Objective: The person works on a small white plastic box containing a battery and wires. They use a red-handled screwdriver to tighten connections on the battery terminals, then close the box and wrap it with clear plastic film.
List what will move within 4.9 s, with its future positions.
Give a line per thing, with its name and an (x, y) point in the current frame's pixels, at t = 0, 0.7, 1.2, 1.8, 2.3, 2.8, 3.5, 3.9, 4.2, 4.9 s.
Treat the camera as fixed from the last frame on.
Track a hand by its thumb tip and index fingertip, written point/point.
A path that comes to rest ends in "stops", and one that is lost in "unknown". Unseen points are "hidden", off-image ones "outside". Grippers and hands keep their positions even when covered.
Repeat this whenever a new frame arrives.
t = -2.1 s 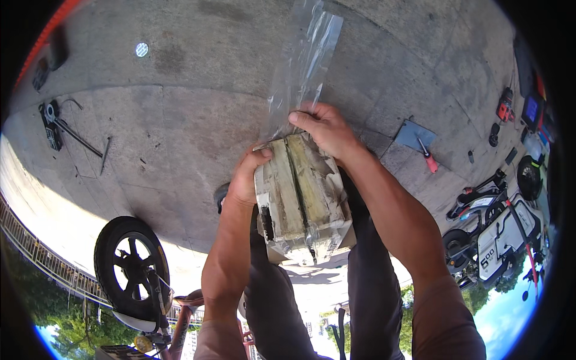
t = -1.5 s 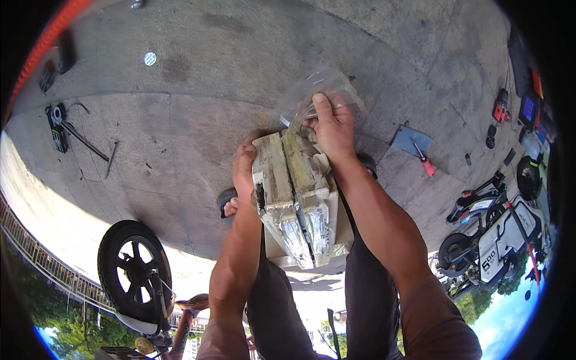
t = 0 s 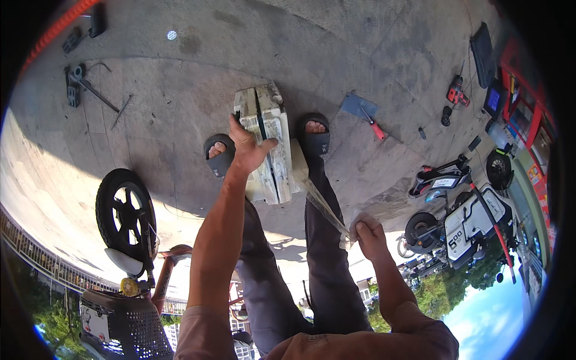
strip of clear plastic tape: (347, 220) (412, 242) (353, 222) (341, 192) (333, 174) (354, 169) (352, 173) (350, 172) (348, 168) (317, 222)
left hand: (276, 145)/(228, 117) (277, 134)/(222, 118) (277, 131)/(222, 114) (284, 139)/(223, 130) (269, 144)/(218, 133) (267, 143)/(214, 134) (285, 149)/(232, 136) (334, 197)/(329, 194) (325, 188)/(329, 194) (302, 221)/(304, 217)
right hand: (358, 224)/(354, 229) (448, 240)/(445, 243) (408, 227)/(411, 223) (277, 199)/(277, 197) (334, 195)/(334, 193) (377, 209)/(372, 207) (353, 181)/(351, 176) (343, 202)/(338, 193) (335, 218)/(342, 205) (314, 247)/(313, 241)

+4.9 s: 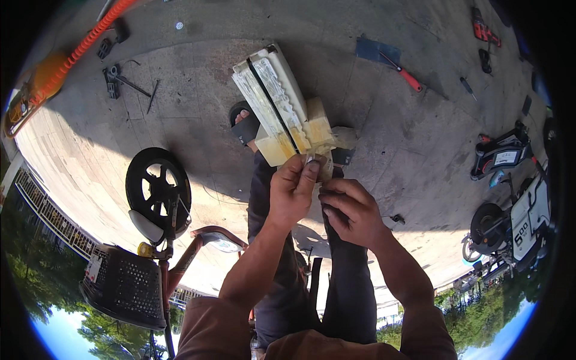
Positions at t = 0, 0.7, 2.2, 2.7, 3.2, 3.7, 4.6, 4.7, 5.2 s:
white plastic battery box: (279, 106) (279, 106) (275, 96) (265, 80) (264, 77) (254, 69) (254, 69) (255, 68) (260, 72)
strip of clear plastic tape: (320, 157) (120, 106) (112, 94) stops
left hand: (309, 166)/(315, 163) (148, 130)/(146, 137) (236, 87)/(260, 78) (236, 82)/(248, 79) (241, 89)/(252, 80) (249, 82)/(246, 77) (299, 90)/(252, 67) (299, 89)/(252, 66) (295, 83)/(251, 66)
right hand: (331, 207)/(326, 194) (316, 200)/(316, 192) (296, 45)/(285, 59) (297, 52)/(285, 60) (290, 39)/(285, 48) (282, 45)/(273, 65) (274, 27)/(272, 44) (270, 17)/(268, 36) (247, 54)/(257, 59)

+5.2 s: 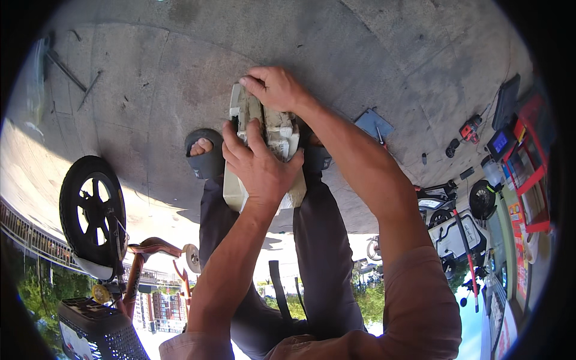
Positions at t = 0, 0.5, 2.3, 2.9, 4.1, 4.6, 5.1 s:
white plastic battery box: (266, 139) (266, 142) (268, 149) (267, 154) (264, 148) (261, 144) (258, 150)
left hand: (293, 151)/(254, 118) (292, 149)/(255, 118) (228, 117)/(240, 108) (239, 107)/(258, 106) (211, 99)/(237, 90) (203, 105)/(245, 102) (283, 169)/(225, 129)
right hand: (243, 80)/(250, 85) (247, 78)/(257, 78) (296, 118)/(286, 96) (292, 115)/(279, 102) (298, 105)/(275, 102) (276, 137)/(268, 122) (282, 118)/(271, 118)

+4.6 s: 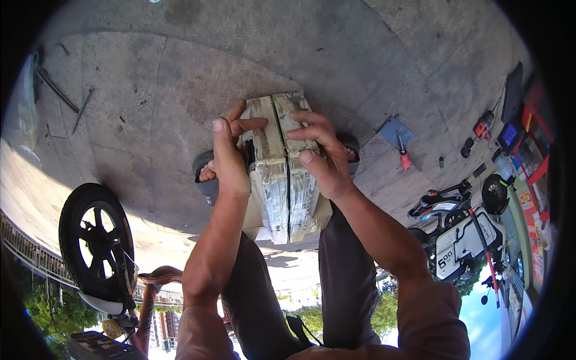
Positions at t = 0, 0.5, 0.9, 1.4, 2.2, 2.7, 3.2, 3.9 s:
white plastic battery box: (284, 166) (279, 174) (281, 173) (280, 175) (284, 172) (282, 169) (286, 172) (275, 176)
left hand: (210, 124)/(259, 117) (308, 192)/(237, 150) (312, 185)/(237, 151) (293, 176)/(247, 183) (293, 173)/(254, 177) (300, 175)/(258, 178) (303, 171)/(259, 176) (303, 174)/(228, 180)
right hand: (302, 159)/(289, 140) (305, 135)/(292, 135) (308, 133)/(296, 130) (268, 171)/(294, 125) (260, 177)/(321, 133) (263, 175)/(323, 132) (258, 175)/(323, 128) (382, 188)/(389, 172)

